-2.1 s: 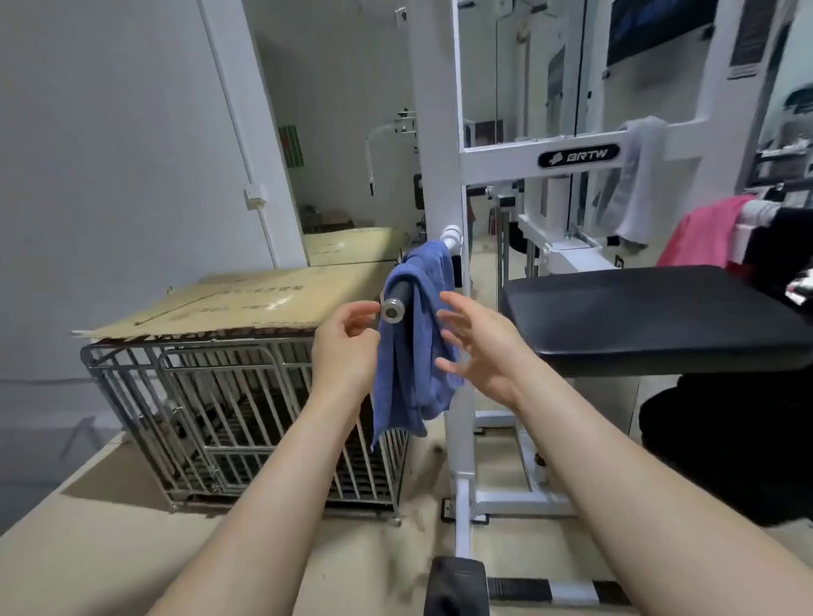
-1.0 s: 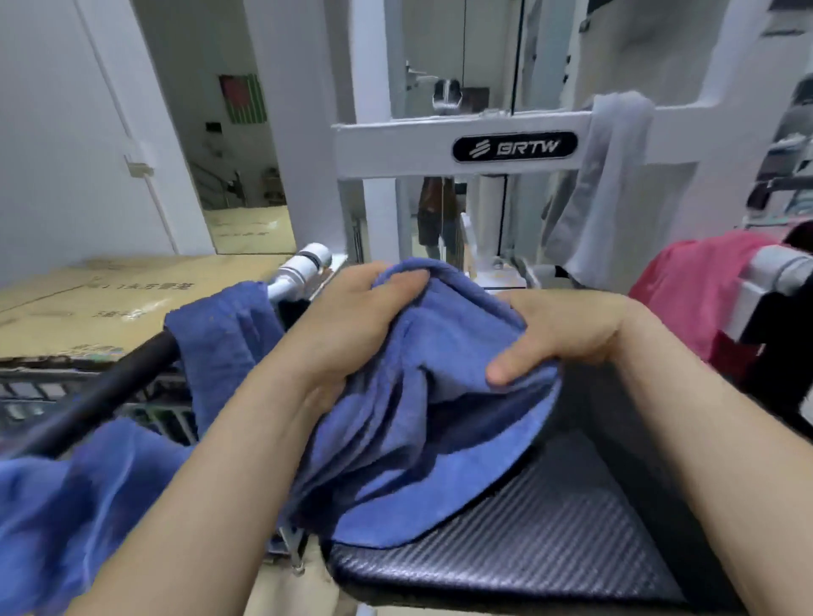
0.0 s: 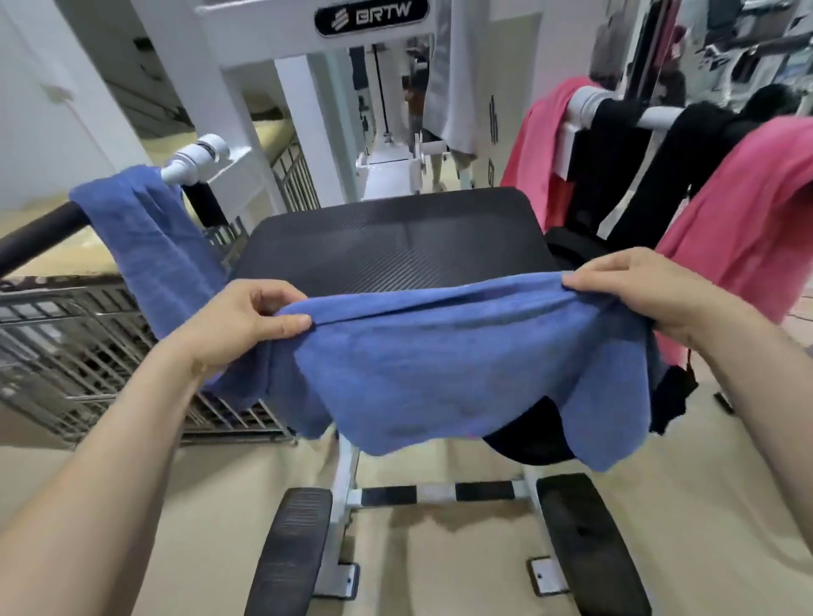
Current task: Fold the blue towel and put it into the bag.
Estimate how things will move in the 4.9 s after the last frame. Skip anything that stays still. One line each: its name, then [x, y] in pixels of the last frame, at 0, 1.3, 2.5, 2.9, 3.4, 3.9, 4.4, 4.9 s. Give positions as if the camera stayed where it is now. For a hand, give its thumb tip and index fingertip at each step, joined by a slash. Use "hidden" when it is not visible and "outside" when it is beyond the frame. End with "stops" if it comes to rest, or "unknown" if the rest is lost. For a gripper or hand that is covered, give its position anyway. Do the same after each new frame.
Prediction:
blue towel: [457, 362] [360, 293] [389, 242] [454, 285] [437, 290] [326, 300] [352, 308] [360, 267]
left hand: [322, 327]/[313, 319] [235, 246]/[250, 289] [304, 211]/[299, 179] [474, 248]/[481, 214] [328, 250]/[341, 240] [192, 256]/[208, 249] [319, 211]/[338, 197] [404, 215]/[388, 221]
right hand: [557, 284]/[563, 301] [278, 230]/[288, 215] [392, 135]/[378, 118] [511, 169]/[495, 164] [459, 195]/[456, 193] [355, 179]/[332, 183] [398, 224]/[409, 217] [396, 172]/[399, 157]

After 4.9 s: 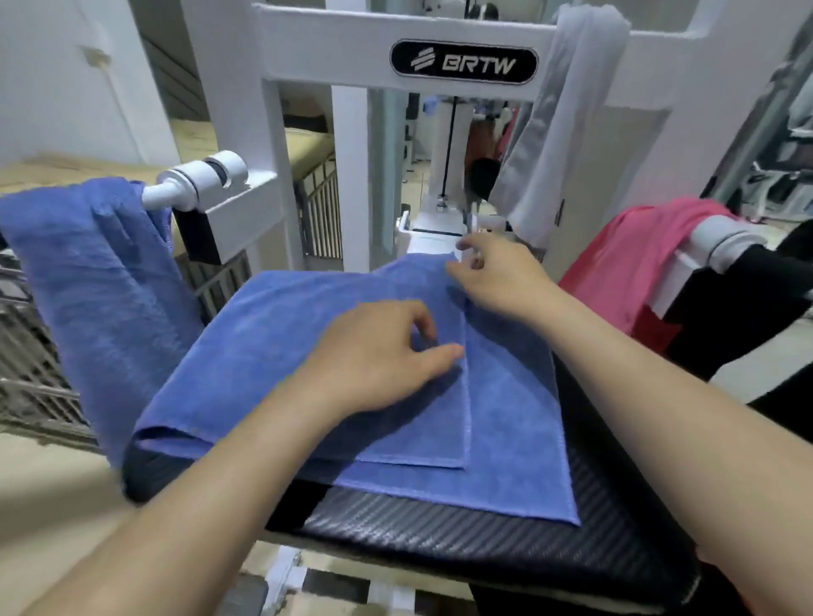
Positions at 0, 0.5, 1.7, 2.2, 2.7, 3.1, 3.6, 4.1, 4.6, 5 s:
blue towel: [375, 387] [382, 368] [395, 370] [434, 367] [460, 378] hidden hidden hidden outside [408, 525]
left hand: [459, 350]/[430, 343] [467, 407]/[438, 418] [587, 479]/[541, 451] [520, 438]/[529, 434] [538, 414]/[532, 393] unknown
right hand: [451, 263]/[457, 241] [451, 283]/[445, 265] [526, 279]/[527, 285] [551, 466]/[510, 421] [525, 407]/[524, 420] unknown

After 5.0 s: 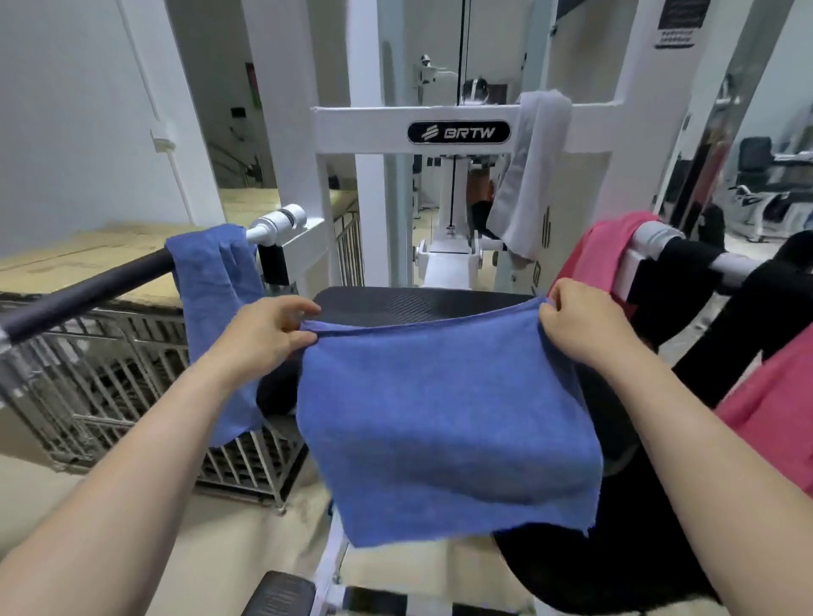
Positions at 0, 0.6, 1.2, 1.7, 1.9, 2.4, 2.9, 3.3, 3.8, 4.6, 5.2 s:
blue towel: [445, 425] [431, 355] [420, 331] [418, 337] [411, 338] [409, 346] [418, 346] [397, 357] [374, 370] [383, 349] [385, 349]
left hand: [313, 334]/[322, 324] [343, 251]/[342, 248] [347, 380]/[347, 368] [299, 389]/[319, 386] [285, 391]/[305, 390] [280, 398]/[296, 397] [295, 395]/[305, 397] [295, 442]/[302, 405] [278, 445]/[287, 444] [291, 301]/[295, 309] [301, 304]/[293, 317]
right hand: [550, 299]/[554, 313] [515, 260]/[517, 268] [426, 354]/[430, 342] [470, 395]/[469, 394] [505, 395]/[489, 397] [503, 421]/[493, 416] [353, 414]/[371, 386] [373, 433]/[373, 432] [497, 432]/[465, 439] [462, 295]/[451, 296] [462, 312]/[473, 305]

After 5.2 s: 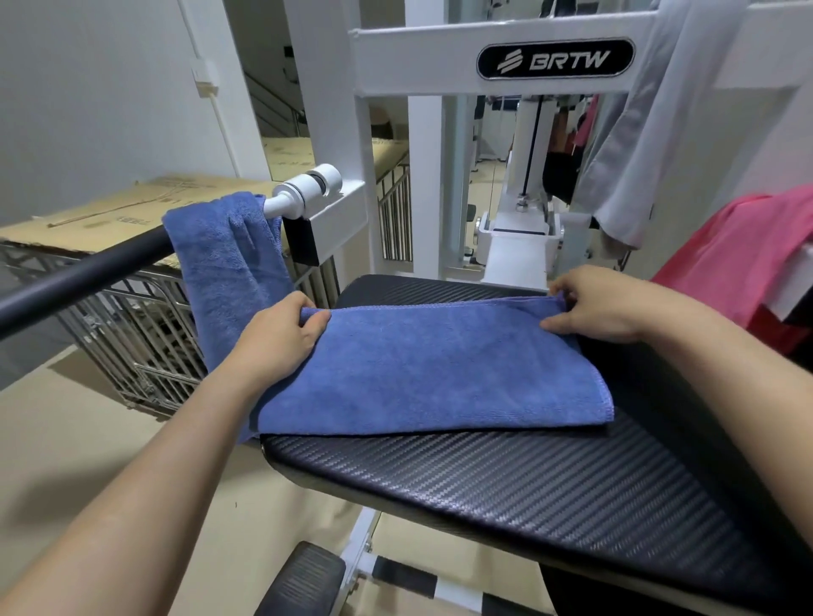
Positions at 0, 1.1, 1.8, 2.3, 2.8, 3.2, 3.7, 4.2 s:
blue towel: [429, 368] [425, 373] [435, 398] [381, 519] [392, 436] [396, 423] [401, 420] [367, 520]
left hand: [326, 303]/[316, 317] [349, 436]/[363, 430] [329, 486]/[365, 481] outside [335, 375]/[331, 374] [345, 353]/[332, 359] [348, 358]/[372, 346] [342, 350]/[336, 397]
right hand: [538, 327]/[553, 318] [493, 466]/[482, 414] [534, 518]/[520, 515] outside [428, 342]/[421, 361] [426, 332]/[432, 338] [428, 361]/[443, 347] [417, 476]/[419, 397]

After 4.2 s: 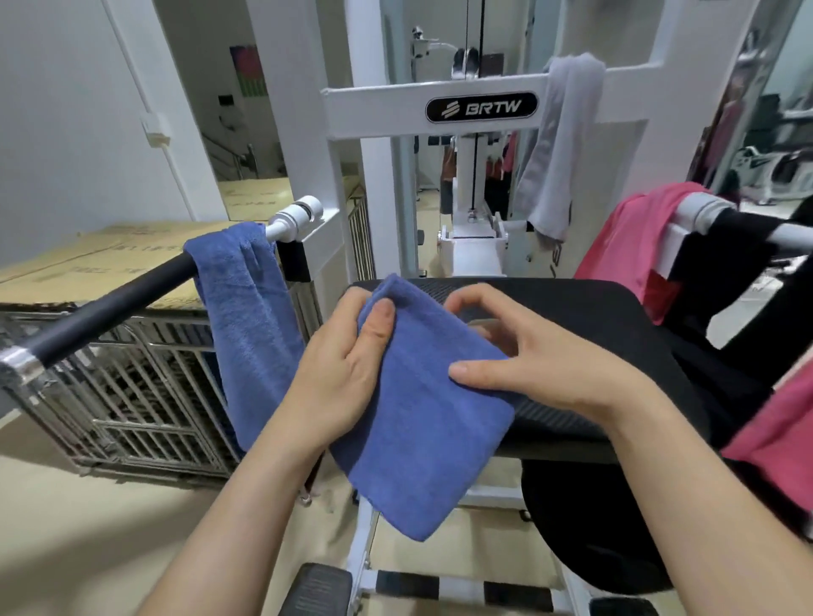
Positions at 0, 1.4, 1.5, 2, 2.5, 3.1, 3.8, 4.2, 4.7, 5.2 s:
blue towel: [419, 406] [637, 364] [651, 365] [674, 367] [752, 505] outside [781, 580] [773, 589] outside outside
black backpack: [616, 514] [616, 514] [616, 514] [631, 507] [635, 461] [643, 490] [643, 576] [653, 550] outside outside
left hand: [388, 299]/[385, 334] [601, 321]/[588, 293] [654, 351]/[628, 321] [656, 546]/[654, 544] [581, 546]/[586, 531] outside outside outside outside outside
right hand: [448, 370]/[441, 323] [640, 338]/[636, 300] [635, 335]/[633, 298] [698, 362]/[660, 356] [770, 512]/[754, 484] outside [773, 541]/[765, 526] [798, 572]/[774, 551] [665, 580]/[657, 575] [689, 614]/outside

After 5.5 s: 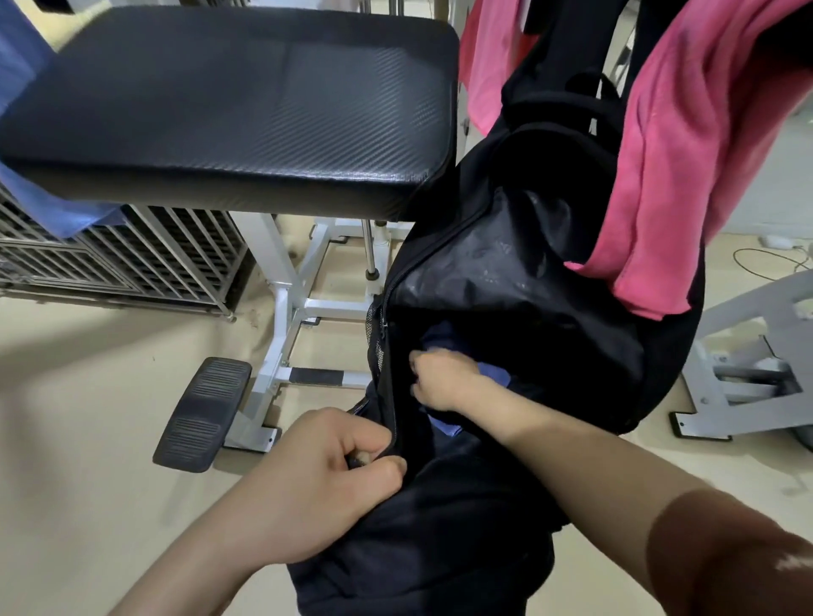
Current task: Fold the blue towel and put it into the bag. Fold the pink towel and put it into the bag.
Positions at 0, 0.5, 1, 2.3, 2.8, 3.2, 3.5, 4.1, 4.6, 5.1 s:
blue towel: [464, 381] [460, 378] [462, 346] hidden hidden hidden hidden hidden hidden hidden
pink towel: [686, 152] [686, 152] [686, 152] [771, 389] outside hidden outside [96, 217] outside outside
black backpack: [508, 368] [496, 374] [482, 328] [515, 241] [515, 241] [515, 241] [515, 241] [515, 241] hidden hidden
left hand: [407, 453]/[336, 463] [376, 448]/[305, 454] [414, 410]/[399, 414] outside unknown
right hand: [420, 381]/[420, 362] [419, 402]/[415, 366] [541, 347]/[551, 289] outside outside unknown

